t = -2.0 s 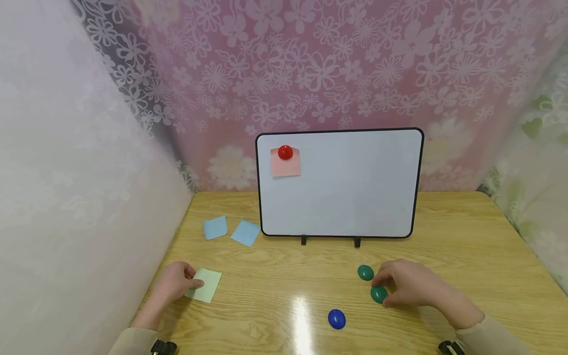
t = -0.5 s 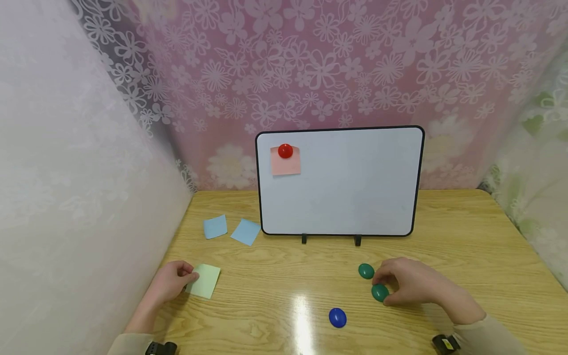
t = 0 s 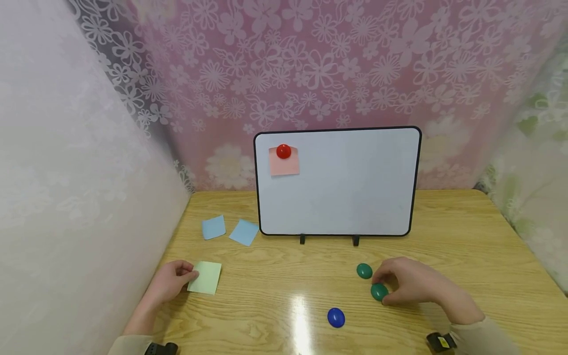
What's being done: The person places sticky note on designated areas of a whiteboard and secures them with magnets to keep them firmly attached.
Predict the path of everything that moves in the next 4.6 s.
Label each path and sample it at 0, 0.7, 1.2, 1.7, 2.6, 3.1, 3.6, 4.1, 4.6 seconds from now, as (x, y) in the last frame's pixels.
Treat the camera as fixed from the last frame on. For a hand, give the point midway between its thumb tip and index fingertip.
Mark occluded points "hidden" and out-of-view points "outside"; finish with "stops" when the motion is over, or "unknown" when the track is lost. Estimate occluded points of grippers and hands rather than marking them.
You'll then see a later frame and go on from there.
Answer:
light green sticky note: (205, 277) (214, 270) (218, 261) (227, 255) (250, 248) (271, 245) (290, 242) (308, 237) (317, 240)
round green magnet: (379, 292) (376, 286) (367, 283) (364, 279) (365, 269) (364, 264) (360, 261) (360, 252) (360, 243)
left hand: (203, 271) (211, 265) (215, 258) (223, 251) (247, 245) (268, 242) (286, 238) (303, 233) (312, 237)
right hand: (381, 293) (378, 286) (370, 284) (367, 280) (368, 271) (367, 265) (362, 262) (364, 255) (365, 246)

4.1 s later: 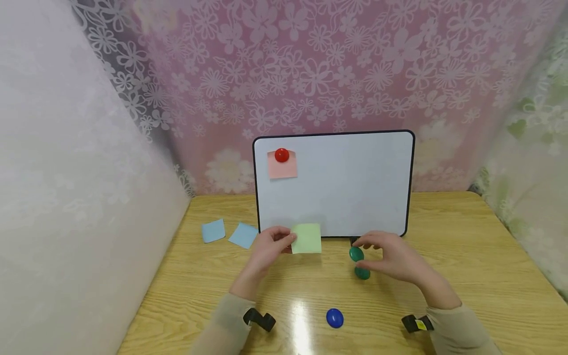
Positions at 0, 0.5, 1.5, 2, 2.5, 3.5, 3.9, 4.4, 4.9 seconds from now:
light green sticky note: (306, 239) (314, 242) (328, 237) (333, 232) (335, 224) (344, 204) (346, 197) (344, 191) (345, 187)
round green magnet: (357, 253) (357, 244) (361, 232) (358, 227) (359, 217) (358, 195) (356, 189) (355, 183) (351, 177)
left hand: (301, 235) (310, 239) (323, 232) (328, 226) (331, 219) (340, 199) (343, 193) (342, 186) (342, 181)
right hand: (360, 256) (361, 247) (365, 235) (363, 231) (364, 220) (364, 198) (362, 191) (360, 185) (356, 179)

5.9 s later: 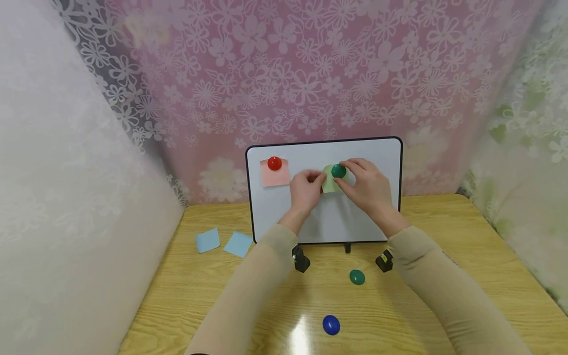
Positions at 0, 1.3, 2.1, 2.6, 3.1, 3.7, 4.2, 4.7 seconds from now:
round green magnet: (338, 171) (337, 161) stops
right hand: (344, 172) (343, 163) stops

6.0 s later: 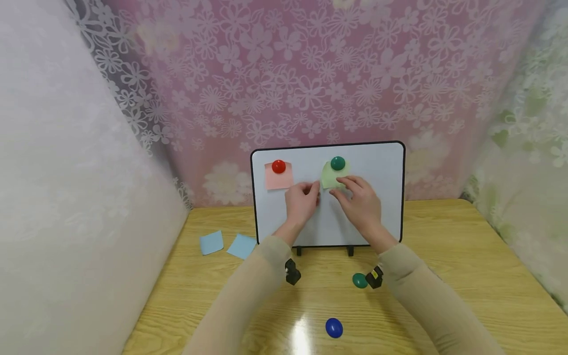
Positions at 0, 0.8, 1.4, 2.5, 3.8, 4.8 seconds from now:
left hand: (325, 185) (322, 207) (323, 225) (301, 258) (240, 239) (250, 232)
right hand: (339, 186) (334, 201) (336, 212) (346, 255) (363, 277) (363, 279)

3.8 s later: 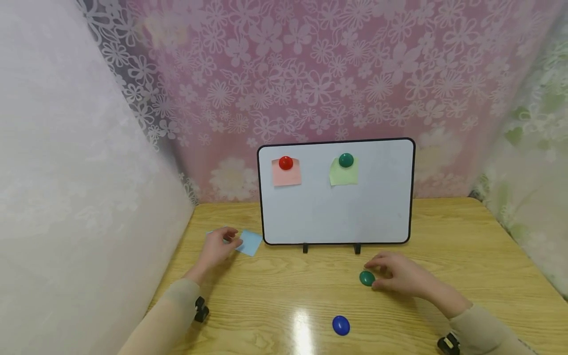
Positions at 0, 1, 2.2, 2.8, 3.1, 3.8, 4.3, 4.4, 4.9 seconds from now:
light blue sticky note: (248, 243) (248, 243) (249, 244) (250, 242) (253, 239) (247, 234) (242, 232) (241, 232) (236, 234)
left hand: (246, 236) (256, 229) (255, 236) (252, 234) (251, 233) (244, 225) (236, 224) (236, 224) (230, 225)

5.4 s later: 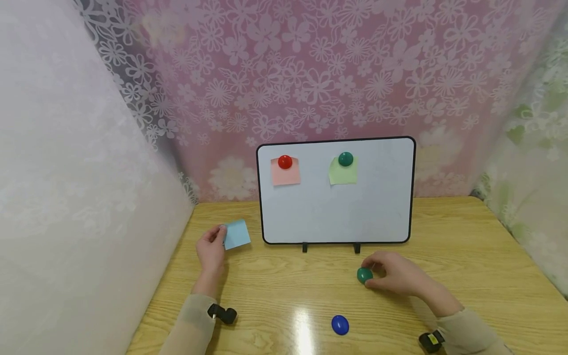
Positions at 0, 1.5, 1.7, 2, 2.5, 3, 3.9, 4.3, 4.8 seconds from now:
light blue sticky note: (236, 235) (236, 245) (236, 246) (237, 248) (241, 248) (245, 250) (256, 248) (270, 246) (287, 248)
round green magnet: (365, 275) (353, 270) (352, 269) (349, 268) (347, 268) (350, 266) (351, 264) (349, 265) (342, 266)
left hand: (231, 225) (230, 237) (230, 237) (232, 238) (236, 239) (240, 239) (250, 237) (265, 235) (283, 236)
right hand: (368, 276) (357, 270) (356, 270) (353, 270) (351, 269) (354, 268) (355, 266) (354, 266) (347, 268)

